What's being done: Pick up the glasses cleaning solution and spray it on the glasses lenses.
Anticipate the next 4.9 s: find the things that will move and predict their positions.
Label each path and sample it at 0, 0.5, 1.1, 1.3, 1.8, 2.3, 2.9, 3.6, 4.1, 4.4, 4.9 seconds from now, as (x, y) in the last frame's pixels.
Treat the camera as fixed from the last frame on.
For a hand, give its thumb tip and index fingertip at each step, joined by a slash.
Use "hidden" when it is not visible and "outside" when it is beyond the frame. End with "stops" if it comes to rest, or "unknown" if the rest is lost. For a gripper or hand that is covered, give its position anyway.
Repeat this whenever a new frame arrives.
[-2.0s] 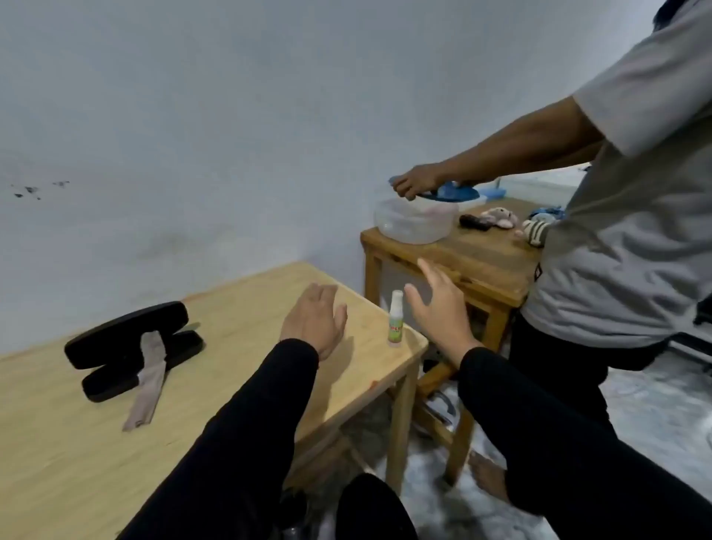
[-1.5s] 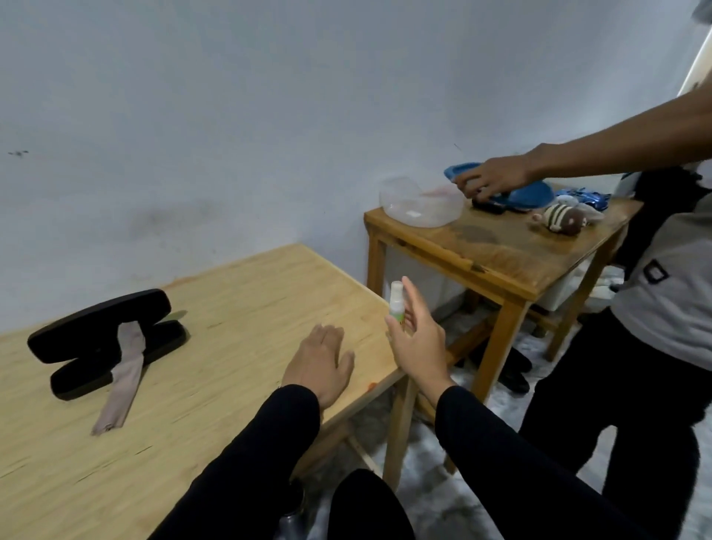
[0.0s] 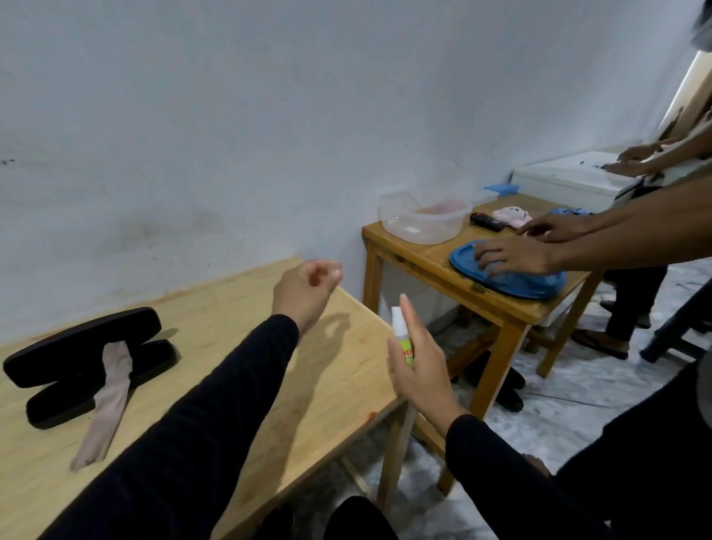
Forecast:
small spray bottle with green label: (403, 336) (408, 335) (390, 327) (372, 322) (224, 342) outside outside outside outside outside outside
small clear bottle cap: (332, 274) (356, 356) stops
left hand: (341, 271)/(342, 267) (359, 353)/(360, 347) (333, 336)/(320, 320) (302, 326)/(285, 312) (62, 377)/(44, 367) outside outside outside outside outside outside
right hand: (388, 333)/(400, 292) (393, 326)/(395, 302) (381, 319)/(376, 301) (363, 315)/(358, 295) (218, 337)/(209, 311) outside outside outside outside outside outside

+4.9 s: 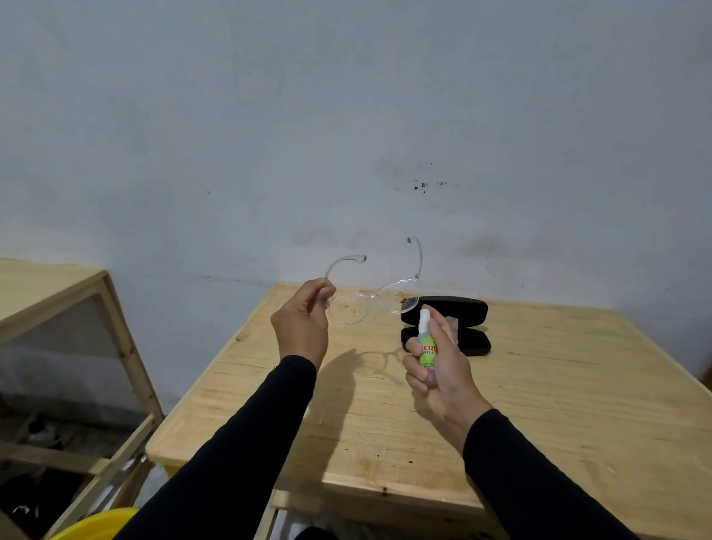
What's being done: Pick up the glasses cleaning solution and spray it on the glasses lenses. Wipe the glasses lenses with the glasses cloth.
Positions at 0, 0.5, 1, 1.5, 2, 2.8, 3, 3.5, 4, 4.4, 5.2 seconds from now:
small spray bottle with green label: (427, 346) (392, 347) (423, 355) (558, 341) outside outside stops
clear-framed glasses: (373, 297) (397, 291) (390, 291) (461, 301) (592, 341) (604, 345) (586, 332) (457, 311) (347, 306) (338, 307) (362, 317)
pale pink glasses cloth: (453, 328) (453, 328) (453, 328) (453, 328) (453, 328) (453, 328) (453, 328) (453, 328) (453, 328) (438, 358) (438, 364)
left hand: (323, 292)/(335, 294) (347, 281)/(359, 284) (339, 280)/(350, 282) (410, 283)/(421, 285) (538, 307)/(547, 305) (550, 303)/(561, 304) (533, 296)/(543, 296) (412, 287)/(418, 283) (309, 290)/(316, 287) (304, 293)/(308, 290) (328, 299)/(333, 295)
right hand: (428, 318)/(421, 305) (389, 318)/(379, 308) (419, 329)/(415, 311) (571, 322)/(578, 300) outside outside outside (571, 377)/(576, 352) (447, 349)/(447, 341) (435, 338)/(433, 329) (435, 361)/(434, 364)

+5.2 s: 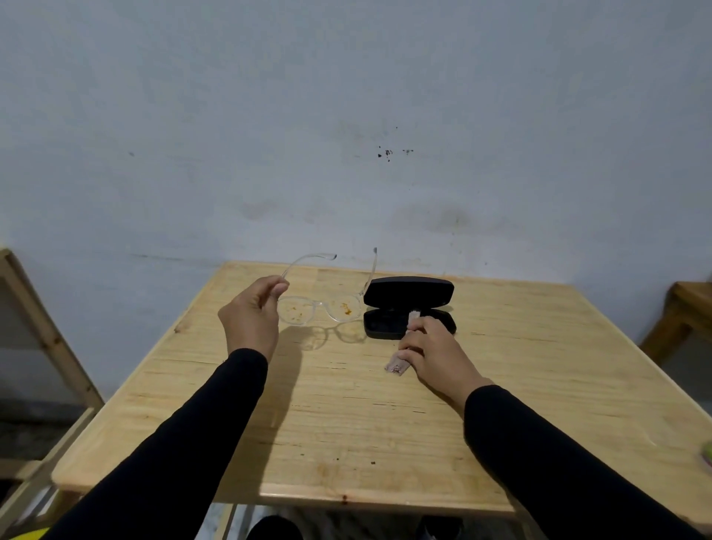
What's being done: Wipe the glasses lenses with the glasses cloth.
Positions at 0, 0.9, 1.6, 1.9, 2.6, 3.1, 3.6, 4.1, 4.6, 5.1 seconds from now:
clear-framed glasses: (319, 305) (392, 339) (399, 333) (406, 328) (386, 327) (377, 324) (400, 320) (388, 321) stops
pale pink glasses cloth: (403, 351) (411, 332) (419, 325) (411, 324) (391, 341) (393, 356) (421, 308) (394, 333) (413, 315) (393, 332)
left hand: (280, 285)/(286, 280) (353, 318)/(359, 308) (354, 319)/(366, 305) (359, 317)/(371, 301) (340, 314)/(351, 291) (323, 312)/(342, 286) (338, 322)/(361, 298) (336, 309)/(351, 292) (333, 310)/(350, 296) (335, 310)/(347, 298)
right hand: (399, 347)/(398, 349) (422, 330)/(422, 324) (428, 327)/(428, 320) (424, 325)/(422, 320) (403, 338)/(396, 333) (408, 351)/(398, 347) (434, 312)/(437, 305) (406, 335)/(397, 331) (431, 318)/(427, 310) (405, 330)/(397, 328)

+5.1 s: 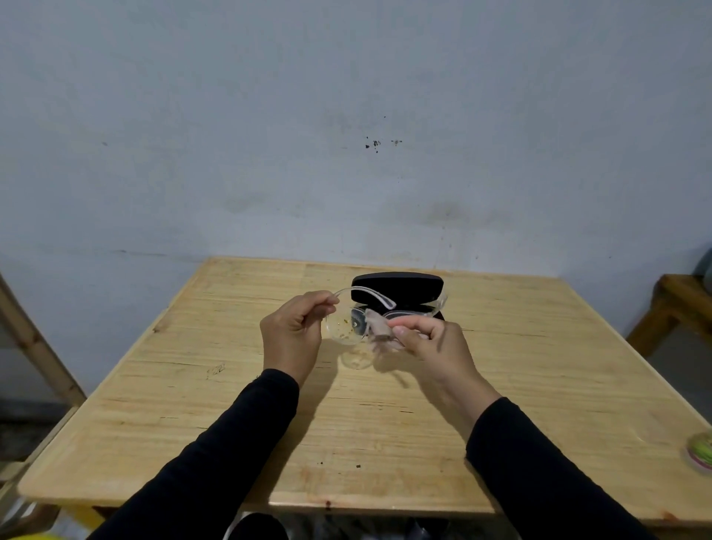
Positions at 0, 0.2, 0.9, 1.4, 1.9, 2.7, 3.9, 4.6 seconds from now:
clear-framed glasses: (372, 318) (371, 323) (383, 306) (404, 300) (398, 306) (399, 297) (399, 296) (372, 299)
pale pink glasses cloth: (379, 331) (385, 350) (368, 318) (379, 311) (359, 330) (379, 311) (366, 320) (328, 324)
left hand: (319, 309)/(332, 297) (323, 310)/(332, 301) (337, 308)/(342, 298) (362, 315)/(371, 308) (351, 312)/(359, 299) (360, 315)/(370, 308) (349, 298)/(358, 295) (315, 301)/(329, 296)
right hand: (393, 329)/(384, 327) (399, 342)/(389, 344) (377, 325)/(380, 319) (385, 310)/(385, 299) (363, 320)/(354, 311) (396, 313)/(396, 300) (382, 317)/(375, 313) (339, 324)/(329, 314)

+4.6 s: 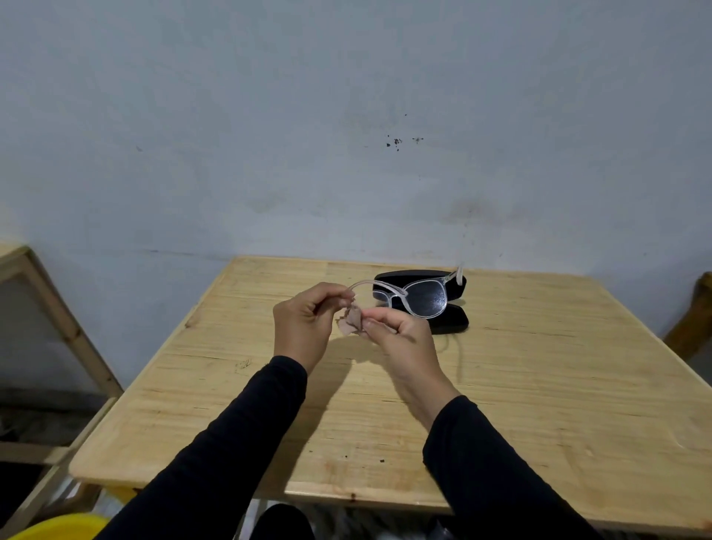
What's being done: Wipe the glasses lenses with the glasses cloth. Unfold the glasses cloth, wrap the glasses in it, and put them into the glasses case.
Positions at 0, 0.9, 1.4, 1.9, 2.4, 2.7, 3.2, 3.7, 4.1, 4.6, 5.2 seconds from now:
clear-framed glasses: (395, 296) (258, 291) (265, 327) stops
pale pink glasses cloth: (352, 321) (377, 339) (378, 336) (380, 326) (406, 323) (413, 335) (406, 334) (423, 328) (422, 351) (438, 331) (456, 321)
left hand: (338, 298)/(352, 293) (208, 333)/(227, 324) (214, 359)/(230, 347) (202, 365)/(231, 341) (408, 332)/(413, 306) (406, 312)/(405, 312) (409, 311)/(414, 312) (402, 290)/(405, 297) (427, 305)/(433, 303) (411, 290)/(422, 282) (428, 288)/(418, 277)
right hand: (362, 321)/(352, 311) (388, 344)/(379, 334) (390, 342)/(383, 332) (389, 332)/(384, 321) (420, 322)/(419, 307) (424, 327)/(425, 319) (407, 326)/(403, 329) (447, 311)/(444, 307) (426, 310)/(427, 311) (457, 299)/(459, 293) (488, 286)/(500, 277)

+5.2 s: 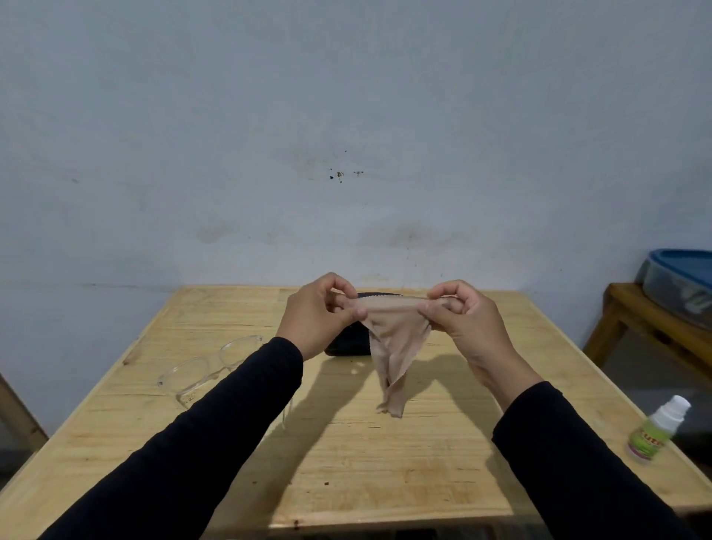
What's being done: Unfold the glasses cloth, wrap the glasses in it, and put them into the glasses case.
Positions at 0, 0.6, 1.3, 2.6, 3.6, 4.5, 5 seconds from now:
clear-framed glasses: (211, 362) (211, 362) (211, 362) (212, 359) (226, 365) (380, 397) (380, 402)
pale pink glasses cloth: (394, 340) (388, 335) (382, 411) (376, 428) stops
left hand: (366, 310)/(355, 301) (343, 289)/(343, 284) (339, 454)/(348, 450) (272, 359)/(275, 353) (172, 374)/(185, 362) (334, 368)/(351, 366) (327, 381)/(331, 358)
right hand: (418, 306)/(427, 298) (432, 299)/(434, 293) (430, 453)/(427, 456) (330, 353)/(314, 349) (278, 337)/(268, 335) (433, 365)/(426, 356) (439, 387)/(440, 369)

